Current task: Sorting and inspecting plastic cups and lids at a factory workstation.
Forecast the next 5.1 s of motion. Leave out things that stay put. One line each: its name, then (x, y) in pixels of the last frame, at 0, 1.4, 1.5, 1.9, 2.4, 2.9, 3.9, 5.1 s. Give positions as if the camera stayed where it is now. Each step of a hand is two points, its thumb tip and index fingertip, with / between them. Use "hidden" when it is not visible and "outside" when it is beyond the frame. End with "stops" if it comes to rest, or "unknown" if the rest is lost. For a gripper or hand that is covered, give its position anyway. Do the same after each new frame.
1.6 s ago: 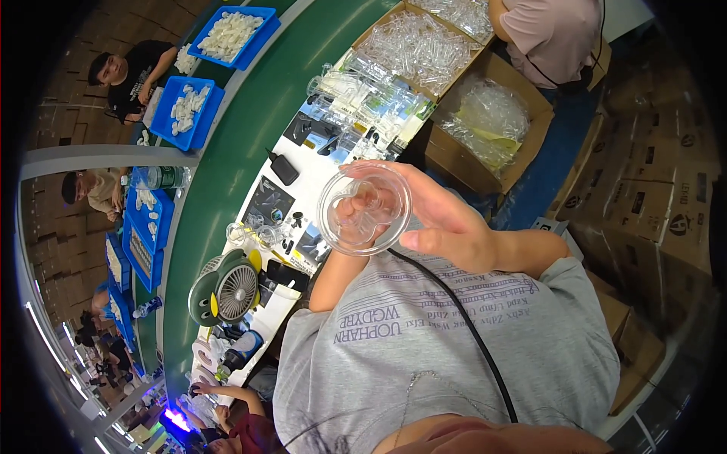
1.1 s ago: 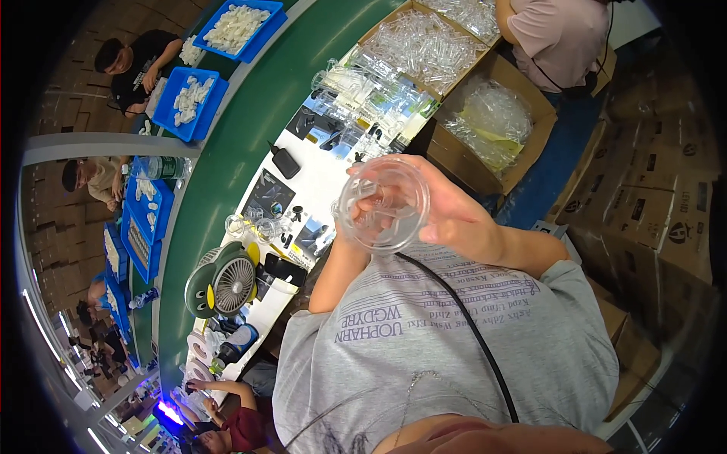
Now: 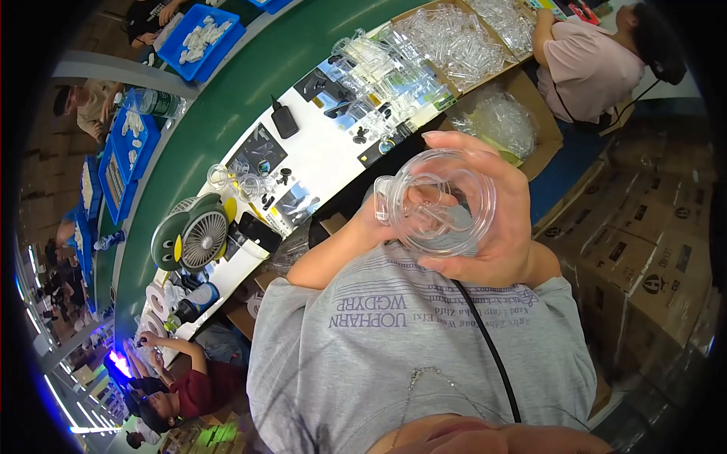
clear plastic cup with side tube: (437, 204) (438, 153) (455, 133) (579, 89) (578, 79) (565, 84) (432, 159) hidden
left hand: (406, 191)/(432, 186) (412, 162)/(439, 158) (406, 152)/(442, 147) (398, 144)/(425, 133) (391, 143)/(412, 133) (397, 156)/(403, 151) (409, 176)/(405, 159) (325, 195)/(321, 196)
right hand: (428, 261)/(461, 149) (425, 187)/(426, 126) (453, 142)/(446, 113) (580, 77)/(573, 75) (581, 68)/(574, 67) (567, 71)/(561, 72) (424, 163)/(424, 147) (416, 185)/(410, 181)

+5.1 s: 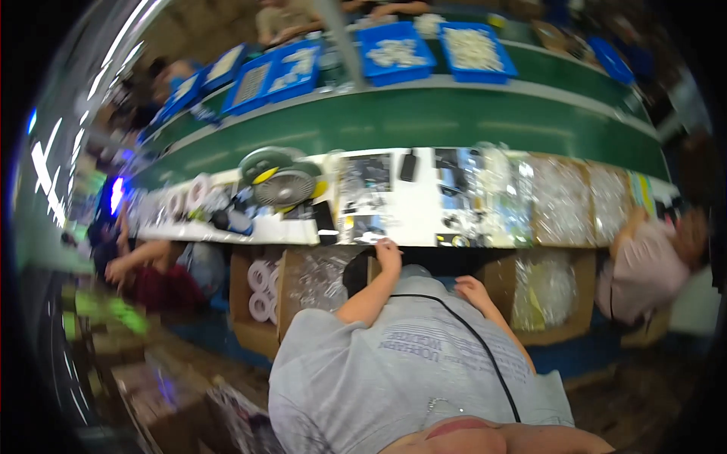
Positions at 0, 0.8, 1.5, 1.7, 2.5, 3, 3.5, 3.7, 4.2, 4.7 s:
left hand: (394, 241)/(391, 239) (406, 287)/(403, 290) (390, 268)/(385, 272) (395, 269)/(390, 274) (389, 268)/(388, 277) stops
right hand: (460, 287)/(459, 282) (460, 275)/(454, 273) (437, 249)/(439, 239) (439, 249)/(440, 239) (434, 243)/(436, 236) stops

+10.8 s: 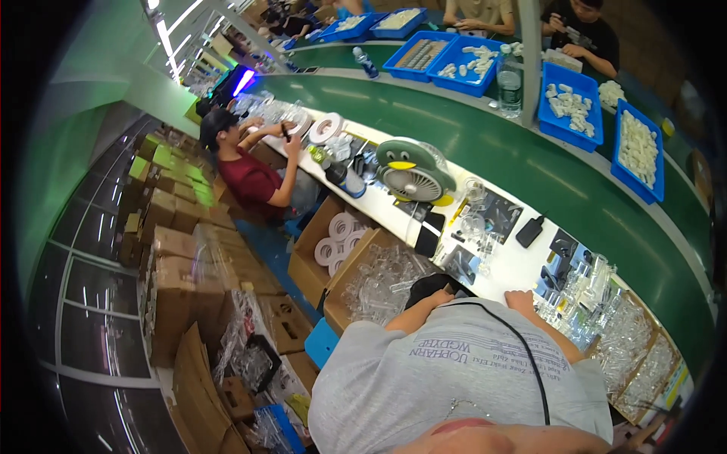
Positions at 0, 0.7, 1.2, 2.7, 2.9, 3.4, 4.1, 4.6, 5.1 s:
clear plastic cup with side tube: hidden hidden hidden (540, 288) (533, 296) (510, 304) (524, 281) (528, 283) (528, 289)
left hand: (456, 298)/(453, 300) (481, 287)/(486, 279) (513, 291)/(528, 282) (460, 316)/(462, 302) (457, 312)/(460, 299) (461, 288)/(464, 275) (470, 275)/(468, 264) (485, 271)/(474, 259) (481, 277)/(472, 266)
right hand: (506, 303)/(509, 301) (495, 321)/(497, 314) (503, 346)/(507, 340) (530, 313)/(529, 302) (526, 316)/(527, 303) (499, 316)/(516, 291) (521, 304)/(514, 286) (525, 307)/(525, 291) (549, 299)/(555, 285)

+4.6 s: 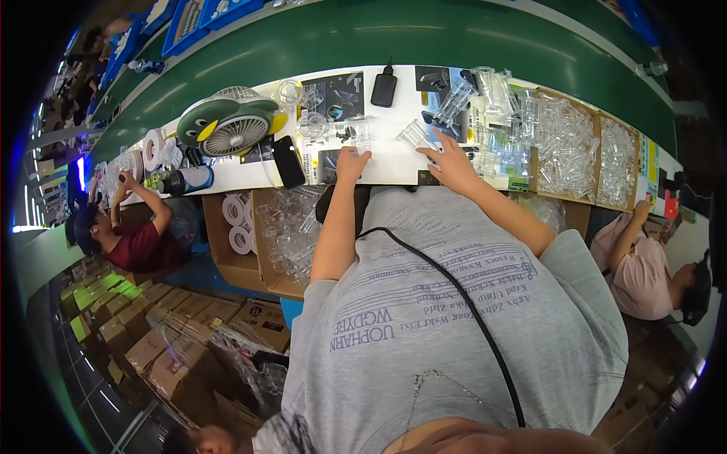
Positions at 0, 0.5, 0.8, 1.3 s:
right hand: (434, 164)/(422, 149) (456, 141)/(452, 124) (445, 122)/(447, 101) (440, 114)/(444, 103)

